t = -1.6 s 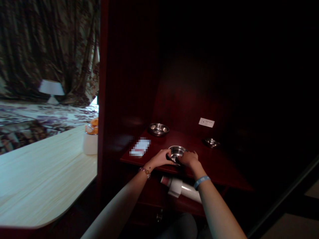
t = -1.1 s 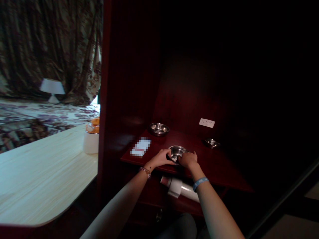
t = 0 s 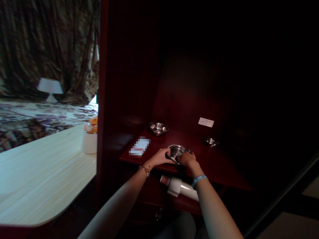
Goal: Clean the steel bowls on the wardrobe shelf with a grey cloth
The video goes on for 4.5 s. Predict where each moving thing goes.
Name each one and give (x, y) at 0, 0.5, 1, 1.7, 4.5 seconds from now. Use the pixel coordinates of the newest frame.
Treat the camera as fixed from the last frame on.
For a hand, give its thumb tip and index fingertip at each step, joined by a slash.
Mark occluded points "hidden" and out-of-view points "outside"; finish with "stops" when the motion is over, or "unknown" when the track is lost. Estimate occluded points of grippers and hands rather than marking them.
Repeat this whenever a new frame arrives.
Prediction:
right hand: (177, 158)/(181, 159) (177, 157)/(179, 159) (177, 158)/(177, 160) (177, 158)/(175, 158) (176, 161)/(172, 162)

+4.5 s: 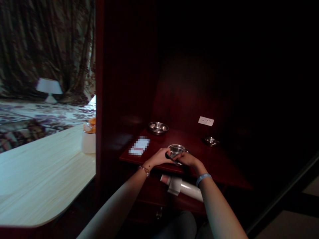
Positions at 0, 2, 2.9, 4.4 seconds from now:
right hand: (176, 160)/(173, 162) (178, 157)/(180, 156) (184, 158)/(184, 157) (179, 160)/(178, 160)

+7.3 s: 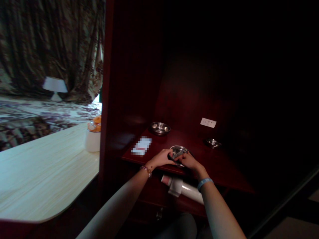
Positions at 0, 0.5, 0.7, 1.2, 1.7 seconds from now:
grey cloth: (179, 154) (181, 156) (181, 157) (182, 159) (183, 160)

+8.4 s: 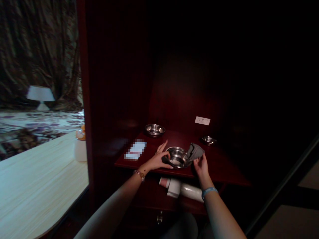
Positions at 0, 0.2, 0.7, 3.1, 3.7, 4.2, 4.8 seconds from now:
steel bowl: (177, 157) (179, 158) (176, 151) (172, 156) (170, 159) (171, 157) (172, 154)
grey cloth: (193, 155) (196, 154) (198, 158) (173, 149) (176, 150) (176, 147) (181, 148)
left hand: (172, 169)/(169, 161) (172, 169)/(171, 164) (174, 156)/(172, 155) (165, 149)/(167, 147) (165, 149)/(167, 148) (166, 148)/(169, 147) (161, 148)/(166, 146)

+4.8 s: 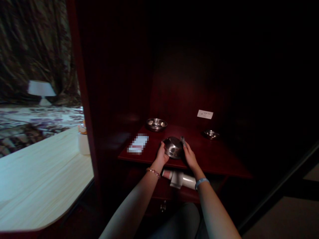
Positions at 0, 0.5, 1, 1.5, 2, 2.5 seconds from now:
left hand: (163, 142)/(168, 140) (167, 141)/(169, 141) (168, 144)/(168, 143) (170, 143)/(171, 142) stops

